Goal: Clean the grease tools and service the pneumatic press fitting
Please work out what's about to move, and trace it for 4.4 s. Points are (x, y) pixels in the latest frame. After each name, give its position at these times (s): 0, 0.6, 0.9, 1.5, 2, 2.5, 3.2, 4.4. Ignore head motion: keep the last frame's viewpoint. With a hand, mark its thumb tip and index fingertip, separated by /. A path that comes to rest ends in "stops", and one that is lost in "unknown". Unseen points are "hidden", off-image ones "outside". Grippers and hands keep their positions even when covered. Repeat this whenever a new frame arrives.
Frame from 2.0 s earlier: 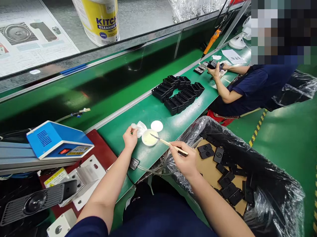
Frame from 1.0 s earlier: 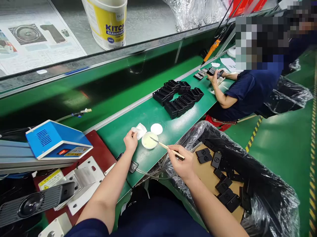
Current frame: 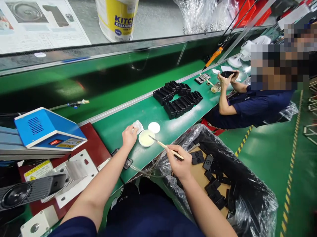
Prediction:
translucent syringe barrel: (134, 127) (126, 123) (126, 123) (134, 126) (133, 125) (133, 128) (132, 142) (132, 141)
crumpled white tissue: (138, 126) (138, 126) (138, 126) (138, 126) (138, 126) (139, 127) (133, 142) (133, 143)
left hand: (137, 130)/(137, 129) (127, 123)/(126, 119) (126, 122)/(127, 120) (136, 128)/(136, 126) (134, 127)/(134, 125) (135, 130)/(135, 129) (134, 143)/(134, 143) (135, 142)/(136, 143)

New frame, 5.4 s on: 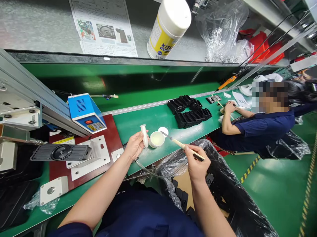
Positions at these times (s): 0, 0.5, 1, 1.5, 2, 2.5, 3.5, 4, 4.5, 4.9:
wooden-handled metal spatula: (182, 145) (163, 148) (165, 153) (169, 142) (176, 141) (189, 141) (175, 150) (177, 152) (180, 153) (180, 152)
translucent syringe barrel: (145, 136) (145, 134) (144, 134) (141, 137) (141, 139) (143, 143) (147, 148) (147, 147) (149, 147) (149, 146)
left hand: (144, 132)/(147, 132) (145, 132)/(146, 130) (145, 132)/(145, 131) (142, 136)/(142, 134) (143, 139)/(143, 137) (147, 146)/(144, 141) (150, 151)/(150, 146) (148, 149)/(148, 145) stops
right hand: (187, 148)/(186, 147) (163, 151)/(160, 151) (166, 157)/(163, 158) (171, 142)/(172, 144) (180, 138)/(182, 140) (195, 142)/(197, 141) (180, 147)/(181, 149) (183, 149)/(185, 151) (187, 151)/(189, 153) (188, 151)/(190, 153)

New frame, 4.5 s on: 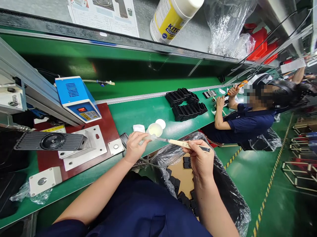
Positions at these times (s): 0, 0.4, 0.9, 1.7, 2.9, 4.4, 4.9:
wooden-handled metal spatula: (182, 144) (182, 143) (170, 138) (174, 135) (185, 150) (189, 152) (191, 152)
translucent syringe barrel: (149, 138) (149, 137) (143, 140) (144, 142) (145, 139) (151, 135) (155, 137)
left hand: (149, 139)/(150, 136) (149, 139)/(148, 135) (147, 141)/(146, 138) (147, 144)/(145, 141) (148, 141)/(146, 137) (154, 137)/(152, 133) (159, 141)/(158, 135)
right hand: (190, 142)/(190, 143) (190, 142)/(191, 144) (173, 140)/(172, 139) (175, 135)/(175, 135) (193, 155)/(195, 154) (200, 158)/(200, 157) (205, 157)/(205, 157)

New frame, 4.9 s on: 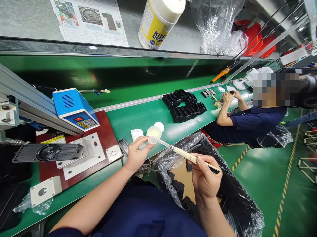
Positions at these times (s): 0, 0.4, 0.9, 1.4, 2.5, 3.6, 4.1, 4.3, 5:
wooden-handled metal spatula: (185, 155) (189, 157) (188, 159) (186, 159) (185, 161) (185, 168) (177, 158) (176, 166) (175, 170)
translucent syringe barrel: (150, 141) (150, 141) (151, 145) (151, 148) (147, 143) (148, 153) (147, 150) stops
left hand: (154, 145)/(152, 139) (154, 145)/(152, 140) (154, 148)/(154, 143) (152, 152)/(156, 147) (149, 145)/(147, 141) (147, 155)/(150, 150) (148, 150)/(148, 147) stops
right hand: (198, 160)/(199, 159) (202, 161)/(202, 161) (201, 163)/(201, 163) (203, 159)/(202, 160) (199, 166)/(198, 166) (189, 174)/(180, 177) (180, 160)/(178, 161) (181, 172)/(173, 173) (180, 176)/(173, 181)

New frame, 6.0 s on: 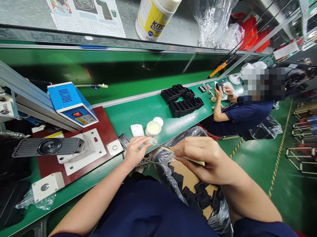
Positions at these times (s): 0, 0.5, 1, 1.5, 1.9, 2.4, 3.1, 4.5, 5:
wooden-handled metal spatula: (177, 153) (188, 149) (181, 135) (181, 146) (184, 141) (184, 146) (178, 149) (162, 139) (158, 142)
translucent syringe barrel: (151, 142) (148, 140) (151, 141) (151, 141) (151, 142) (151, 143) (150, 142) (141, 143) (140, 150)
left hand: (150, 143)/(152, 139) (148, 142)/(149, 138) (149, 143)/(151, 139) (150, 144)/(152, 139) (150, 144)/(153, 139) (150, 146)/(153, 141) (150, 145)/(151, 140) (145, 145)/(145, 141) (142, 153)/(142, 148)
right hand: (182, 159)/(177, 163) (193, 152)/(188, 153) (181, 133)/(183, 136) (187, 152)/(180, 154) (185, 142)/(185, 143) (185, 149)/(184, 150) (176, 152)/(173, 153) (164, 145)/(159, 143) (161, 150)/(153, 148)

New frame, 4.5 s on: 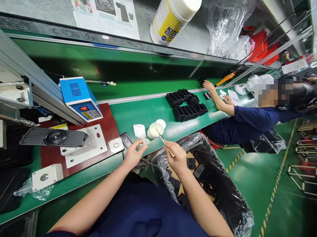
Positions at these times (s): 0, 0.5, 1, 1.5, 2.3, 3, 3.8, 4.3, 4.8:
wooden-handled metal spatula: (164, 142) (159, 145) (170, 153) (164, 144) (156, 143) (147, 140) (160, 133) (167, 129) (173, 130)
translucent syringe barrel: (143, 144) (141, 151) (135, 156) (128, 159) (131, 159) (133, 162) (134, 158) stops
left hand: (146, 146)/(147, 142) (143, 154)/(143, 149) (136, 159)/(138, 154) (130, 164)/(132, 158) (133, 162)/(135, 157) (134, 166)/(136, 160) (136, 161)/(137, 156) stops
right hand: (166, 148)/(161, 146) (162, 153)/(154, 150) (171, 159)/(172, 155) (169, 145)/(170, 148) (156, 151)/(151, 148) (146, 150)/(147, 151) unknown

